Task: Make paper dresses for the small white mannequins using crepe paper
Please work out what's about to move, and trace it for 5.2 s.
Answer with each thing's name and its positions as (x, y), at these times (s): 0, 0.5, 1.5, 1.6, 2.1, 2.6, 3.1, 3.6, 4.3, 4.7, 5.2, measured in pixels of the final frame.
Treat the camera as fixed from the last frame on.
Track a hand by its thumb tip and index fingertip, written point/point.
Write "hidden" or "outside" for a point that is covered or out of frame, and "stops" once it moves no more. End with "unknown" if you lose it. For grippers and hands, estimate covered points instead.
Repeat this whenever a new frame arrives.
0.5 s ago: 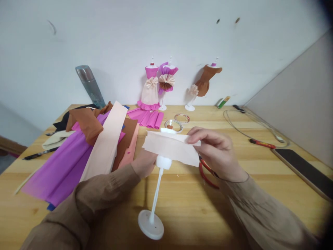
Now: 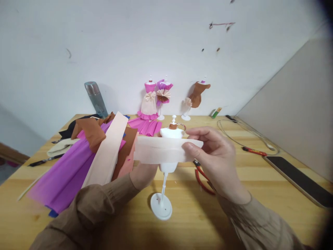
small cream crepe paper piece: (166, 149) (166, 148) (171, 150) (171, 150) (170, 148) (170, 145) (169, 147) (167, 146) (176, 149) (173, 149) (172, 149)
small bare white mannequin on stand: hidden (170, 166) (177, 171) (177, 172) (177, 171) (176, 166) (173, 161) (169, 159) (170, 160) (169, 159) (168, 158)
right hand: (186, 142)/(188, 136) (183, 138)/(179, 126) (187, 141)/(182, 134) (185, 141)/(182, 134) (179, 140)/(177, 133) (180, 137)/(180, 128) (177, 145)/(178, 127) (178, 143)/(178, 136) (194, 136)/(196, 144) (188, 138)/(189, 145) (186, 142)/(185, 144)

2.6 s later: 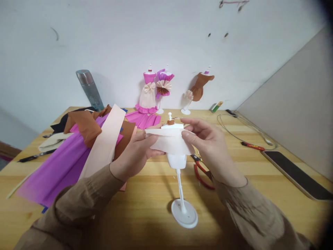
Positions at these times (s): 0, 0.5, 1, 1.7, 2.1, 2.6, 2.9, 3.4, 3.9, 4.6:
small cream crepe paper piece: (171, 141) (169, 143) (167, 141) (178, 145) (174, 145) (173, 145) (172, 145) (173, 142) (173, 142) (172, 145)
small bare white mannequin on stand: (177, 162) (173, 158) (169, 156) (171, 157) (169, 156) (168, 155) (168, 155) (169, 153) (170, 153) (170, 157)
left hand: (163, 134)/(170, 130) (159, 132)/(165, 126) (162, 136)/(171, 127) (162, 137)/(170, 132) (162, 137)/(161, 147) (158, 141)/(160, 148) (160, 141)/(163, 145) (164, 144)/(164, 144) (167, 145)/(164, 146) (166, 145)/(163, 149)
right hand: (181, 131)/(181, 122) (179, 141)/(180, 121) (179, 139)/(180, 131) (199, 131)/(199, 140) (191, 133)/(191, 141) (189, 137)/(188, 140) (189, 132)/(188, 138) (186, 140)/(186, 136) (186, 133)/(187, 136) (187, 135)/(185, 138)

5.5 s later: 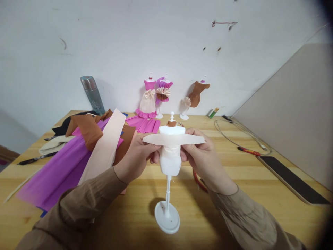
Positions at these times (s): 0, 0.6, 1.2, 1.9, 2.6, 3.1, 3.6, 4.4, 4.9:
small cream crepe paper piece: (172, 142) (169, 138) (165, 139) (165, 137) (167, 138) (165, 137) (166, 149) (167, 156) (168, 158)
small bare white mannequin on stand: (170, 166) (170, 158) (164, 160) (170, 158) (171, 156) (170, 156) (170, 168) (172, 175) (172, 175)
left hand: (163, 144)/(157, 153) (165, 147)/(162, 145) (166, 148)/(162, 145) (163, 141)/(163, 139) (164, 147)/(164, 147) (162, 139)/(162, 141) (164, 154)/(165, 155) (159, 160)/(158, 163) (158, 160)/(156, 162)
right hand: (180, 139)/(183, 144) (175, 143)/(177, 137) (166, 146)/(168, 141) (169, 144)/(166, 144) (170, 143)/(167, 144) (170, 143)/(167, 141) (169, 155)/(165, 156) (176, 159)/(174, 159) (178, 160)/(177, 161)

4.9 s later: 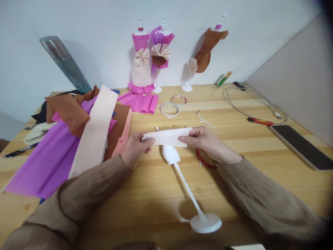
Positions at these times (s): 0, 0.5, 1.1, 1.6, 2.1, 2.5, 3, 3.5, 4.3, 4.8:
left hand: (155, 141)/(153, 143) (158, 143)/(157, 140) (160, 139)/(161, 144) (159, 142)/(158, 145) (160, 144)/(158, 146) (164, 143)/(159, 143) (162, 143)/(158, 142) (161, 144)/(158, 143) (163, 146)/(158, 143) (158, 148)/(158, 139)
right hand: (178, 139)/(177, 140) (178, 140)/(178, 139) (175, 139)/(170, 138) (172, 138)/(169, 137) (167, 141)/(162, 134) (167, 143)/(162, 137) (167, 142)/(162, 135) (170, 140)/(164, 134) (169, 143)/(161, 132) (176, 142)/(168, 136)

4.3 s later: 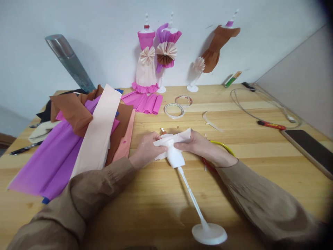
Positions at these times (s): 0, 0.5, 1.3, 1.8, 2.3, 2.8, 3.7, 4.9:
small cream crepe paper piece: (171, 142) (171, 142) (173, 135) (175, 135) (174, 139) (172, 141) (171, 142) (170, 145)
left hand: (166, 149)/(161, 145) (162, 151)/(162, 141) (160, 142)/(159, 140) (160, 142)/(161, 141) (161, 152)/(165, 149) (161, 153)/(163, 152) (161, 154)/(164, 149) (159, 152)/(163, 141)
right hand: (173, 146)/(165, 133) (181, 145)/(172, 138) (185, 143)/(181, 139) (186, 142)/(181, 138) (187, 148)/(186, 148) (182, 148)/(186, 150) (183, 149)/(190, 149) (182, 149)/(180, 134)

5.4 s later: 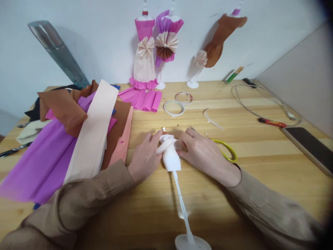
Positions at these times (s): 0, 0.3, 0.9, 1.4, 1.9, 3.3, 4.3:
small cream crepe paper piece: (168, 144) (166, 144) (163, 140) (169, 139) (165, 139) (164, 141) (161, 136)
right hand: (182, 146)/(182, 146) (177, 150)/(172, 158) (167, 158)/(167, 154) (183, 156)/(164, 138) (175, 155)/(167, 143) (179, 133)/(178, 133) (158, 146)/(163, 145)

